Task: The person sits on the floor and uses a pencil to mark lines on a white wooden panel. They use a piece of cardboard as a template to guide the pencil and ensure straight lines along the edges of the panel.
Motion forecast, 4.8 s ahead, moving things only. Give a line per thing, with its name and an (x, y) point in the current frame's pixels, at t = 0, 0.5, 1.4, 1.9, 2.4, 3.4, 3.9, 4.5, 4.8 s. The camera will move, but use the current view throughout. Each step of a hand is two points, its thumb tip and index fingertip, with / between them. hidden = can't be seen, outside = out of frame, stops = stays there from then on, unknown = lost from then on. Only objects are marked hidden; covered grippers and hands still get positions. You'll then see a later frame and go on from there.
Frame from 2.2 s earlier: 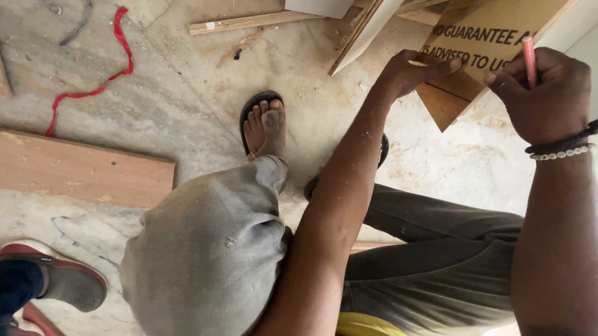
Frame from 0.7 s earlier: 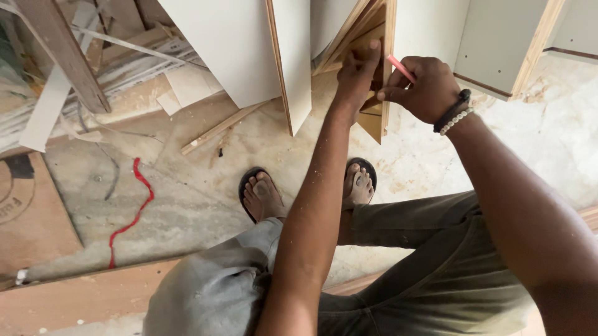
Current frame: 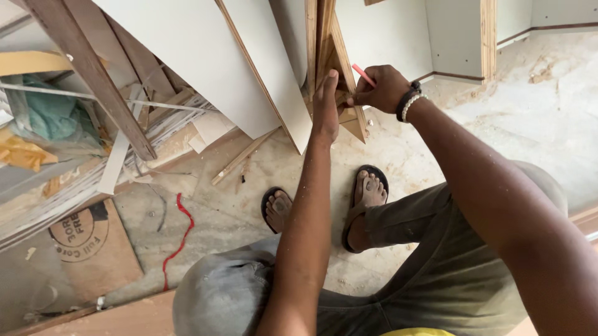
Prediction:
pink pencil: (365, 77) (435, 55) (393, 42) (391, 44) (370, 44) (371, 48) (373, 55) (366, 59) (385, 85)
thin sheet with printed brown backing: (346, 93) (337, 88) (340, 95) (340, 98) (335, 106) (335, 97) stops
left hand: (332, 74)/(337, 69) (369, 82)/(337, 65) (351, 92)/(340, 64) (352, 96)/(339, 66) (349, 97)/(326, 67) (350, 94)/(330, 65) (351, 94)/(330, 67) (326, 79)/(330, 67) (315, 85)/(324, 64)
right hand: (353, 102)/(368, 97) (454, 20)/(433, 46) (401, 45)/(389, 39) (400, 45)/(385, 42) (376, 49)/(365, 51) (381, 55)/(369, 46) (381, 52)/(368, 49) (380, 62)/(374, 61) (395, 86)/(384, 81)

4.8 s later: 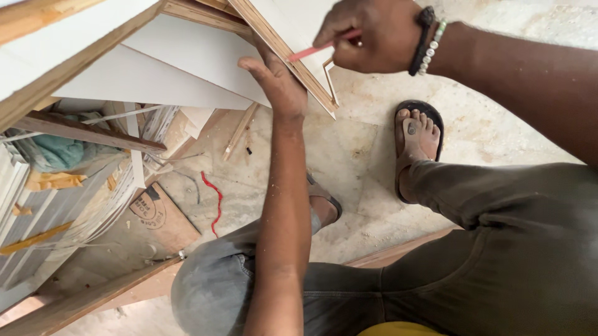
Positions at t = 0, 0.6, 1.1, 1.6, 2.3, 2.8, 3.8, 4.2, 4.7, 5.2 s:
pink pencil: (323, 46) (340, 72) (346, 85) (352, 97) (347, 89) (356, 93) (344, 80) (353, 98) (389, 90) (332, 57)
thin sheet with printed brown backing: (285, 67) (284, 68) (284, 68) (283, 72) (282, 71) (278, 67) (278, 66) (277, 67) (294, 68) (319, 58)
left hand: (238, 68)/(260, 16) (240, 75)/(253, 19) (234, 76)/(253, 19) (227, 82)/(255, 23) (253, 48)/(252, 31) (250, 52)/(256, 29) (253, 53)/(259, 30) (253, 53)/(256, 28) (250, 46)/(281, 36) (293, 13)/(310, 7)
right hand: (339, 42)/(320, 40) (357, 64)/(338, 68) (365, 79)/(341, 78) (373, 95)/(351, 91) (372, 94)/(351, 87) (369, 88)/(354, 88) (368, 80)/(346, 79) (378, 94)/(359, 94) (402, 80)/(403, 91) (315, 72)/(321, 56)

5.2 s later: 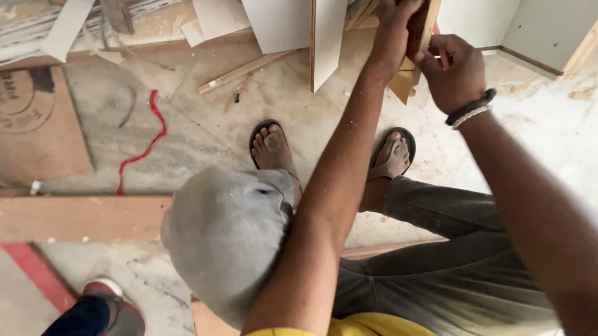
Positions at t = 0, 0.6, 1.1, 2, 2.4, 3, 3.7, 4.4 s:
pink pencil: (442, 52) (437, 52) (439, 50) (440, 37) (442, 37) (444, 38) (445, 38) (414, 8)
thin sheet with printed brown backing: (411, 49) (411, 31) (409, 37) (412, 32) (411, 33) (412, 35) (412, 36) (376, 21)
left hand: outside/(416, 6) (404, 23)/outside (403, 31)/(386, 30) (405, 26)/(390, 28) (407, 26)/(389, 28) (407, 26)/(389, 29) (407, 26)/(390, 29) (385, 1)/(400, 4)
right hand: (418, 56)/(429, 46) (416, 53)/(424, 45) (417, 52)/(426, 42) (427, 30)/(433, 28) (427, 31)/(434, 30) (428, 30)/(434, 30) (430, 30)/(435, 29) (389, 45)/(403, 32)

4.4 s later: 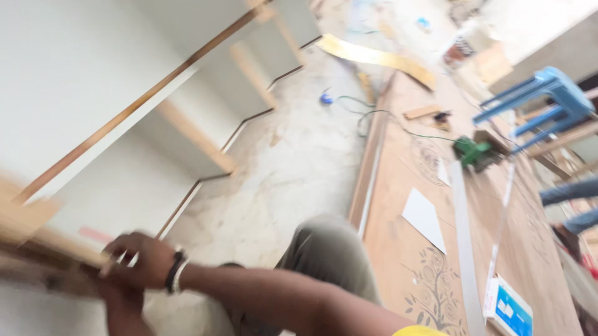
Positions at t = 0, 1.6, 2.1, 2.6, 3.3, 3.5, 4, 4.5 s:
pink pencil: (101, 237) (184, 227) (192, 251) (175, 256) (147, 280) (140, 290) (140, 293) (141, 287)
thin sheet with printed brown backing: (79, 273) (77, 267) (95, 263) (93, 267) (91, 273) (95, 268) (87, 278) (94, 269)
left hand: (65, 264)/(93, 239) (122, 240)/(121, 238) (131, 245)/(113, 234) (120, 246)/(115, 244) (73, 247)/(73, 241) (74, 250)/(80, 244) (81, 258)/(99, 251) (99, 258)/(103, 250)
right hand: (110, 271)/(115, 250) (184, 224)/(181, 219) (195, 243)/(192, 250) (181, 241)/(168, 256) (146, 265)/(135, 270) (145, 257)/(137, 268) (143, 259)/(135, 268) (150, 256)/(138, 266)

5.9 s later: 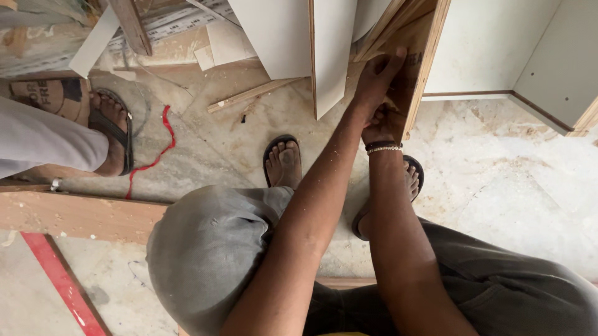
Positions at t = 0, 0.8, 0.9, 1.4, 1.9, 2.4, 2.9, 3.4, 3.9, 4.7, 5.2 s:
pink pencil: hidden hidden hidden hidden (359, 130) (371, 111) (373, 106) (353, 123) (382, 122) (434, 120) (419, 75)
thin sheet with printed brown backing: (400, 75) (407, 74) (408, 73) (387, 64) (366, 73) (357, 76) (360, 77) (366, 79) (366, 79) (365, 80) (386, 40)
left hand: (402, 54)/(403, 66) (401, 47)/(396, 58) (404, 47)/(405, 63) (426, 76)/(409, 42) (409, 74)/(400, 59) (409, 76)/(400, 54) (413, 77)/(402, 52) (415, 77)/(405, 54) (420, 73)/(404, 51) (402, 73)/(389, 53) (414, 44)/(406, 58)
right hand: (394, 96)/(387, 101) (405, 93)/(395, 77) (404, 94)/(395, 77) (393, 95)/(385, 82) (382, 106)/(373, 107) (382, 98)/(372, 94) (396, 97)/(372, 89) (387, 92)/(370, 86) (389, 91)/(372, 87) (441, 112)/(422, 112) (401, 96)/(409, 83)

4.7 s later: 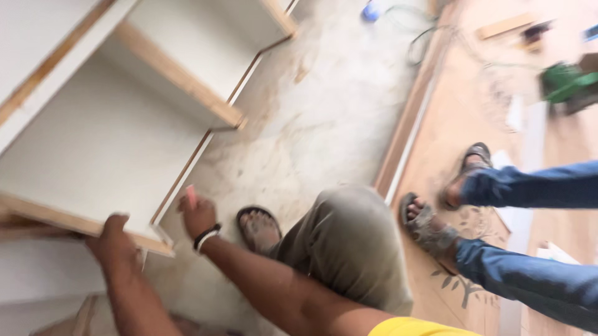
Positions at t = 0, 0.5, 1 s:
pink pencil: (192, 198) (120, 214) (127, 227)
thin sheet with printed brown backing: (112, 245) (87, 215) (81, 221)
left hand: (126, 213)/(107, 210) (102, 197)/(124, 197) (54, 226)/(91, 194)
right hand: (186, 192)/(181, 203) (124, 238)/(128, 220) (129, 237)/(131, 232)

